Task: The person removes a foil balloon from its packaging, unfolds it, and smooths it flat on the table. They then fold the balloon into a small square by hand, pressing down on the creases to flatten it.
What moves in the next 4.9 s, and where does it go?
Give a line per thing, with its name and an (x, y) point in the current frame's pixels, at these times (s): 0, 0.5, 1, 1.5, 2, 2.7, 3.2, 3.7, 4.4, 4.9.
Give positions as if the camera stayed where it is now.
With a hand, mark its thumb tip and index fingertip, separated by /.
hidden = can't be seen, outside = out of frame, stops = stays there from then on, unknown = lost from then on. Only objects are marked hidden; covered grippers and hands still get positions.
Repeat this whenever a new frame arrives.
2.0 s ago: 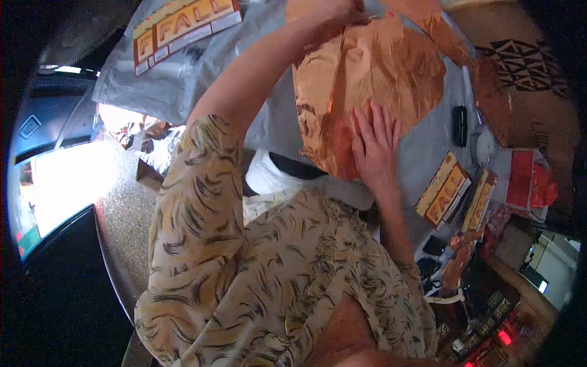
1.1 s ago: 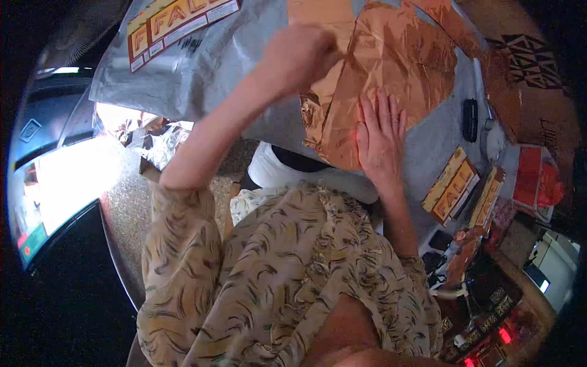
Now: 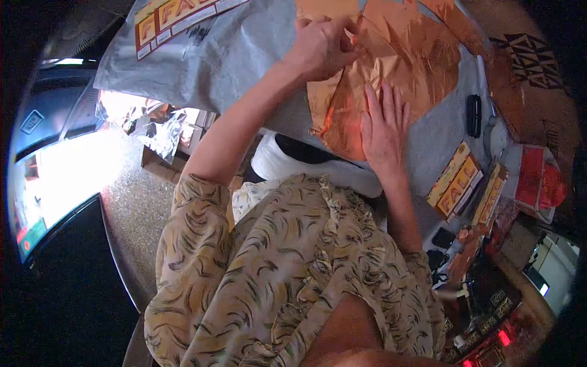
copper foil letter balloon with rounded lobe: (367, 69) (364, 64) (375, 60) (377, 56) (378, 57) (373, 57) (369, 57) (386, 51) (413, 65) (415, 67)
left hand: (357, 54)/(353, 33) (350, 53)/(345, 32) (365, 62)/(381, 41) (373, 70)/(384, 48) (374, 71)/(388, 47) (358, 24)/(359, 8) (357, 23)/(354, 5) (386, 2)/outside (444, 28)/(442, 23) (451, 23)/(446, 18)

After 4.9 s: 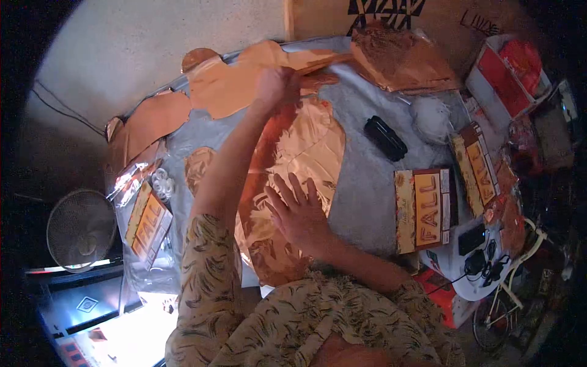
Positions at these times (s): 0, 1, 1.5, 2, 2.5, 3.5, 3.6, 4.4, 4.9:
copper foil letter balloon with rounded lobe: (284, 179) (277, 184) (277, 182) (272, 184) (261, 191) (223, 205) stops
copper foil letter balloon with valve tab: (261, 75) (272, 59) (266, 61) (238, 45) (187, 69) (276, 189) (274, 184) (267, 204) (261, 215)
left hand: (296, 82)/(290, 81) (284, 52)/(280, 46) (234, 22)/(236, 22) (206, 4)/(198, 5) (117, 17)/(119, 17) (269, 234)/(261, 226) (267, 234)/(259, 228) (268, 235)/(262, 216) (242, 211)/(240, 196)
right hand: (274, 215)/(271, 188) (273, 216)/(267, 190) (273, 217)/(268, 190) (274, 217)/(269, 192) (275, 215)/(268, 192) (276, 217)/(271, 203) (289, 214)/(283, 204) (300, 224)/(292, 213) (284, 246)/(271, 242)

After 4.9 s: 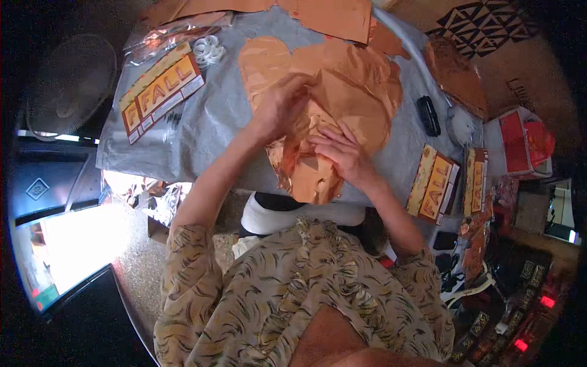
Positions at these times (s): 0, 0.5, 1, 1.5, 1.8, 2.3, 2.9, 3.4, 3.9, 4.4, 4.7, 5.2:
copper foil letter balloon with valve tab: (335, 110) (339, 112) (341, 100) (344, 99) (347, 98) (342, 99) (332, 108) (331, 108) (331, 116) (339, 111) (334, 105) (331, 105)
long copper foil letter balloon: (332, 17) (332, 17) (332, 17) (335, 14) (360, 17) (347, 15) (333, 22) stops
left hand: (305, 102)/(315, 87) (334, 78)/(353, 63) (323, 15)/(313, 7) (346, 8)/(333, 2) (392, 15)/(393, 5) (326, 25)/(331, 10) (292, 61)/(287, 56) (291, 50)/(287, 44) (320, 38)/(315, 36) (320, 42)/(313, 41) (320, 41)/(313, 42) (305, 49)/(300, 43)
right hand: (324, 157)/(315, 147) (323, 161)/(321, 154) (318, 170)/(320, 155) (320, 168)/(322, 151) (321, 163)/(322, 150) (319, 167)/(320, 153) (324, 159)/(326, 154) (337, 157)/(330, 158) (339, 154)/(335, 157) (323, 128)/(327, 101) (317, 133)/(321, 106) (312, 134)/(318, 108)

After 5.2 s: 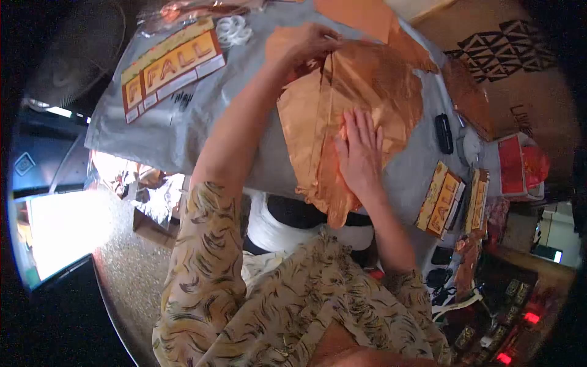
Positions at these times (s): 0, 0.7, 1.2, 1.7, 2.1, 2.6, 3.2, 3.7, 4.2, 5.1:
copper foil letter balloon with rounded lobe: (301, 110) (301, 110) (301, 110) (301, 110) (301, 110) (304, 118) (297, 120) (297, 131) (297, 130) (309, 122)
left hand: (344, 47)/(336, 40) (336, 45)/(330, 35) (333, 44)/(325, 31) (320, 32)/(316, 25) (309, 104)/(310, 96) (314, 107)/(320, 92) (312, 107)/(322, 94) (314, 107)/(322, 96) (313, 105)/(320, 93) (332, 94)/(312, 89)
right hand: (339, 138)/(349, 111) (331, 142)/(343, 113) (327, 136)/(340, 107) (323, 138)/(336, 110) (327, 138)/(340, 111) stops

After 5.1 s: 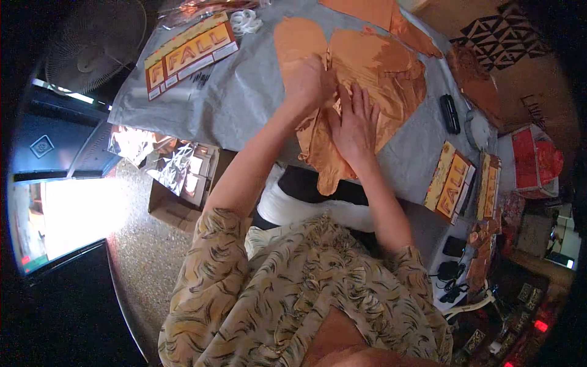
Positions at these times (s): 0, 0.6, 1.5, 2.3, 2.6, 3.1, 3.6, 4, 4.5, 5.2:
copper foil letter balloon with rounded lobe: (307, 87) (306, 85) (308, 92) (304, 88) (302, 85) (305, 82) (302, 83) (305, 78) (345, 77) (343, 84)
left hand: (334, 72)/(316, 68) (344, 65)/(327, 57) (326, 48)/(316, 40) (334, 54)/(323, 36) (339, 50)/(327, 27) (323, 30)/(312, 13) (306, 82)/(284, 74) (314, 54)/(297, 49) (335, 66)/(343, 42) (334, 80)/(344, 61)

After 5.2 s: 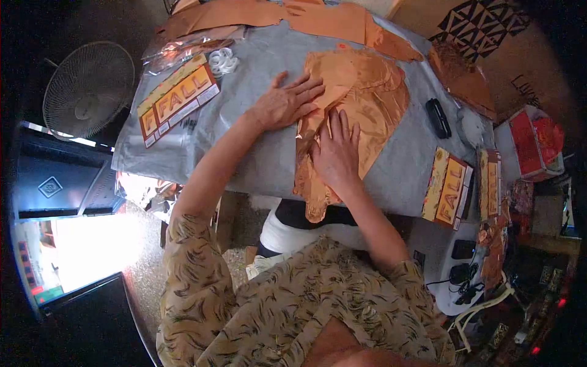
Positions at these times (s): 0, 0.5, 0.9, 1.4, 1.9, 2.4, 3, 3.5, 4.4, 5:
left hand: (314, 108)/(321, 87) (312, 107)/(323, 90) (313, 112)/(323, 92) (318, 134)/(324, 86) (320, 137)/(325, 88) (320, 137)/(327, 91) (320, 134)/(328, 93) (322, 135)/(329, 93) (316, 161)/(325, 118) (331, 93)/(341, 74)
right hand: (314, 141)/(325, 121) (312, 148)/(316, 133) (313, 186)/(302, 174) (312, 194)/(296, 185) (322, 182)/(315, 164) (323, 178)/(315, 157) (306, 183)/(298, 162) (340, 108)/(339, 89) stops

